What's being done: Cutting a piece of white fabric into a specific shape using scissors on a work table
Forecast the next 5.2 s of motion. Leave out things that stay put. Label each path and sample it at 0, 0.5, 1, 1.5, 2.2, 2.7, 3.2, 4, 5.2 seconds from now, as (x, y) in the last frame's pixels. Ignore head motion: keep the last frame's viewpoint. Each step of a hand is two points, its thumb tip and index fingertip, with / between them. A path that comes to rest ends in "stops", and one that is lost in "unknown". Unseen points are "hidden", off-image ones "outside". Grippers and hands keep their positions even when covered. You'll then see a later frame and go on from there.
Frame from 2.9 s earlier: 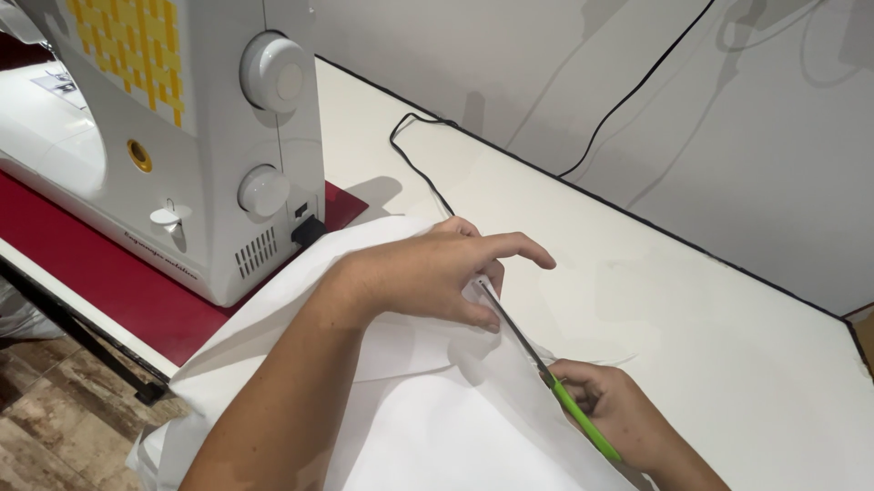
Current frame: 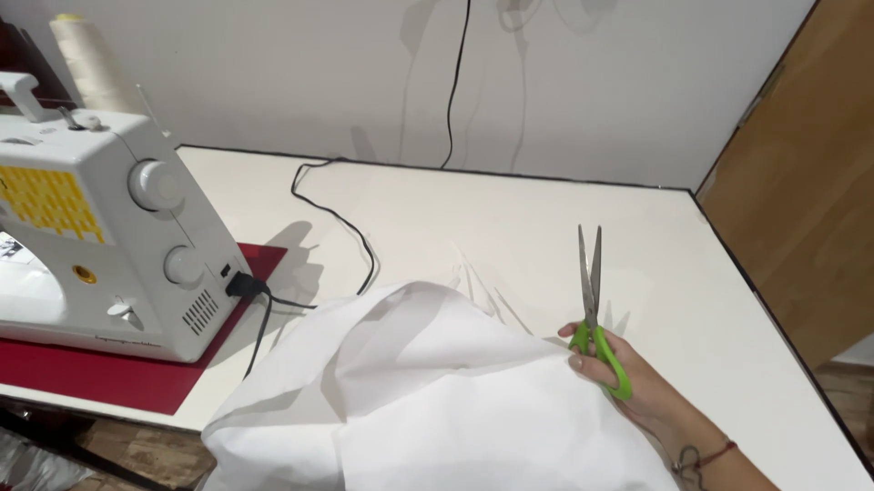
green-handled scissors: (591, 325) (580, 324) (575, 328) (669, 432) outside outside outside outside outside
white fabric piece: (430, 402) (426, 399) (422, 403) (365, 446) (402, 456) (393, 425) (393, 380) (400, 379) (390, 381)
right hand: (570, 359)/(561, 337) (561, 359)/(552, 338) (555, 362)/(547, 339) (641, 476)/(621, 448) outside outside outside outside outside

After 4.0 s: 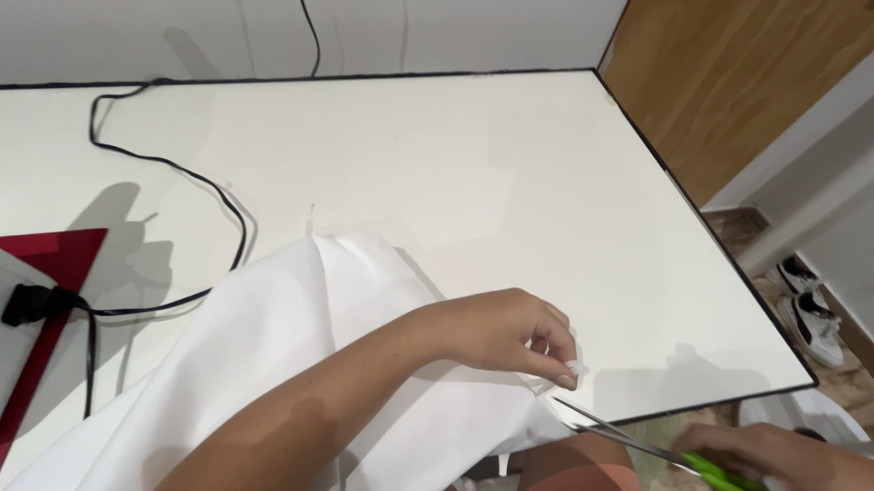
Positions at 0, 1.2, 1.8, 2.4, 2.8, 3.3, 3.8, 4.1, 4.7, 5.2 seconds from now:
green-handled scissors: (676, 458) (601, 457) (601, 449) (602, 449) (602, 453) (574, 437) (569, 431) (568, 422) (572, 421) (547, 407)
white fabric piece: (321, 368) (308, 378) (298, 385) (295, 382) (295, 379) (291, 381) (286, 380) (293, 379) (328, 409) (326, 398)
left hand: (569, 387)/(561, 386) (592, 405)/(583, 400) (575, 372)/(578, 372) (580, 358)/(593, 362) (576, 347)/(592, 350) (586, 348)/(596, 357) (589, 344)/(602, 350) (537, 296)/(559, 264) (395, 277)/(391, 282) (391, 266)/(382, 277)
right hand: outside/(661, 466) outside/(561, 463) (600, 490)/(563, 463) (606, 489)/(588, 473) (602, 453)/(593, 442) (570, 480)/(563, 472) (562, 472)/(565, 466) (572, 465)/(576, 465) (579, 468)/(569, 456) (545, 454)/(544, 445)

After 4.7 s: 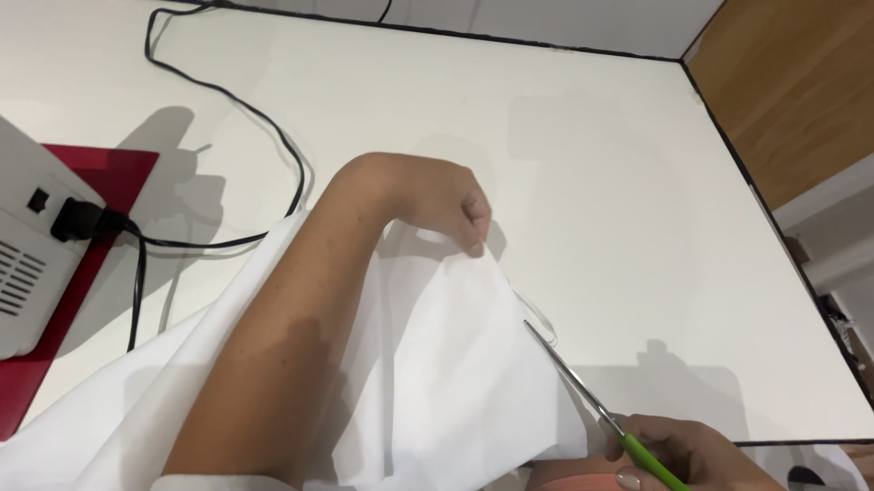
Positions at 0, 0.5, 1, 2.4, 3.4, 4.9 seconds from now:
green-handled scissors: (615, 428) (596, 411) (586, 395) (545, 354) (584, 370) (562, 340)
white fabric piece: (382, 375) (389, 365) (379, 356) (327, 353) (355, 344) (334, 326)
left hand: (470, 250)/(464, 254) (476, 238)/(463, 248) (464, 219)/(449, 230) (424, 189)/(405, 198) (447, 109)/(351, 107) (433, 108)/(334, 124)
right hand: (618, 477)/(605, 462) (590, 458)/(585, 447) (592, 442)/(564, 374) (521, 395)/(519, 356) (556, 416)/(557, 383) (536, 378)/(529, 346)

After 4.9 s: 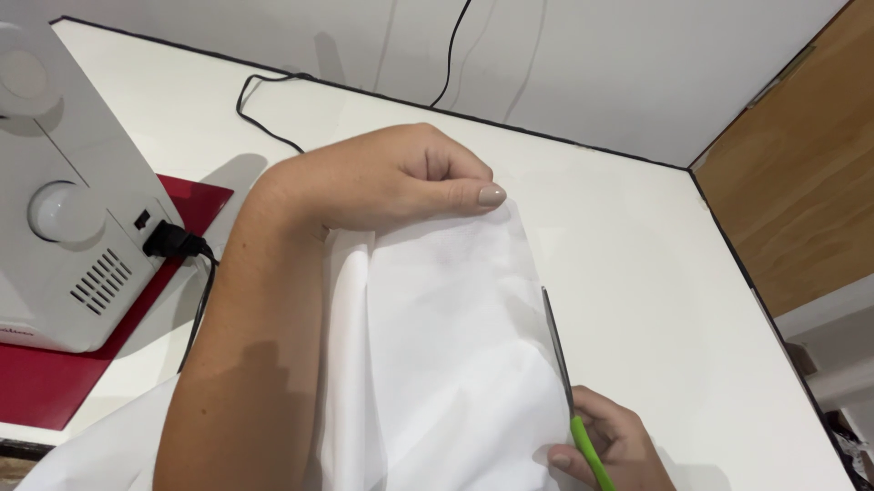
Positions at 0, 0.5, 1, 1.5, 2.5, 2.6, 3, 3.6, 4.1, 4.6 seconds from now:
green-handled scissors: (572, 412) (562, 379) (553, 376) (546, 347) (538, 321) (539, 316) (584, 256) (627, 243) (684, 304) (592, 396)
white fabric piece: (396, 361) (402, 352) (403, 351) (399, 350) (403, 349) (404, 349) (417, 349) (427, 382) (417, 441) (312, 359)
left hand: (498, 198)/(422, 200) (496, 198)/(423, 204) (494, 202)/(429, 217) (493, 207)/(435, 230) (494, 231)/(472, 252) (493, 230)/(461, 247) (523, 242)/(477, 251) (308, 361)/(279, 361) (228, 403)/(254, 395) (404, 171)/(408, 193)
right hand: (545, 447)/(539, 414) (538, 413)/(529, 376) (531, 413)/(526, 380) (520, 384)/(509, 347) (512, 356)/(505, 327) (514, 347)/(512, 331) (525, 302)/(533, 253) (575, 276)/(585, 242) (613, 344)/(618, 292) (535, 434)/(546, 390)

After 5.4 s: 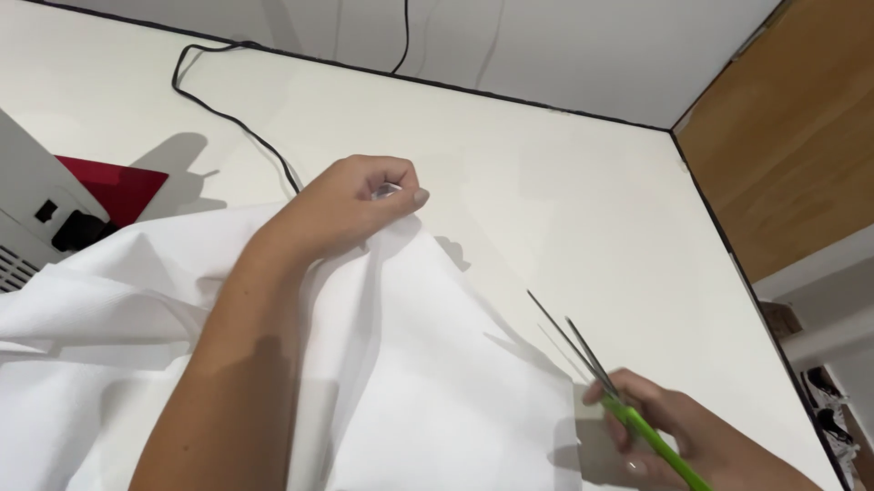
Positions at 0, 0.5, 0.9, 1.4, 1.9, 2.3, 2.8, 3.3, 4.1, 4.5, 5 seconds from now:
green-handled scissors: (610, 396) (609, 422) (604, 416) (608, 409) (613, 411) (607, 412) (582, 385) (584, 389) (560, 360) (555, 359) (535, 342)
white fabric piece: (321, 361) (315, 367) (311, 370) (311, 373) (312, 371) (312, 366) (308, 368) stops
left hand: (420, 193)/(391, 215) (412, 188)/(385, 212) (412, 186)/(385, 211) (409, 184)/(379, 209) (410, 184)/(381, 209) (408, 183)/(381, 209) (410, 182)/(382, 208) (409, 179)/(381, 205) (402, 177)/(378, 204) stops
right hand: (609, 417)/(586, 401) (617, 490)/(598, 458) (610, 482)/(593, 447) (614, 466)/(601, 436) (615, 460)/(611, 439) (603, 456)/(603, 444) (575, 428)/(593, 425) (571, 428)/(601, 429) (546, 401)/(594, 393) (539, 398)/(579, 393) (514, 378)/(560, 373)

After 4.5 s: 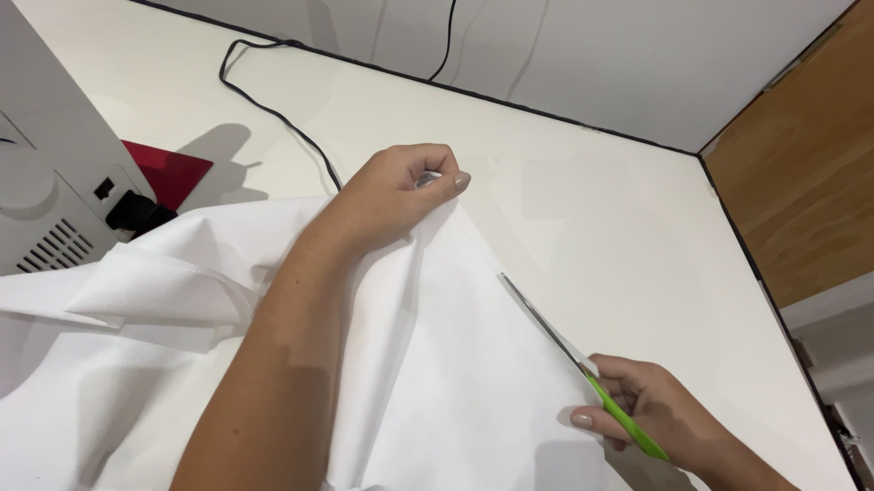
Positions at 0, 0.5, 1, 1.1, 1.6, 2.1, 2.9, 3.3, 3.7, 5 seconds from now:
green-handled scissors: (587, 374) (570, 355) (572, 357) (572, 358) (549, 329) (557, 327) (575, 334) (561, 311) (567, 316) (608, 391)
white fabric piece: (355, 355) (352, 359) (334, 364) (329, 364) (327, 356) (324, 353) (319, 314) (314, 303) (307, 303) (262, 304)
left hand: (463, 178)/(433, 203) (459, 175)/(432, 200) (444, 192)/(436, 202) (432, 194)/(427, 205) (431, 168)/(412, 198) (420, 175)/(422, 185) (456, 138)/(427, 164) (455, 138)/(435, 166) (459, 142)/(439, 171) (228, 59)/(269, 71)
right hand: (569, 412)/(611, 410) (547, 389)/(594, 388) (551, 393)/(584, 398) (551, 392)/(584, 397) (530, 366)/(557, 366) (532, 359)/(580, 362) (548, 367)/(564, 356) (535, 348)/(549, 338) (539, 349)/(554, 344) (588, 429)/(577, 404)

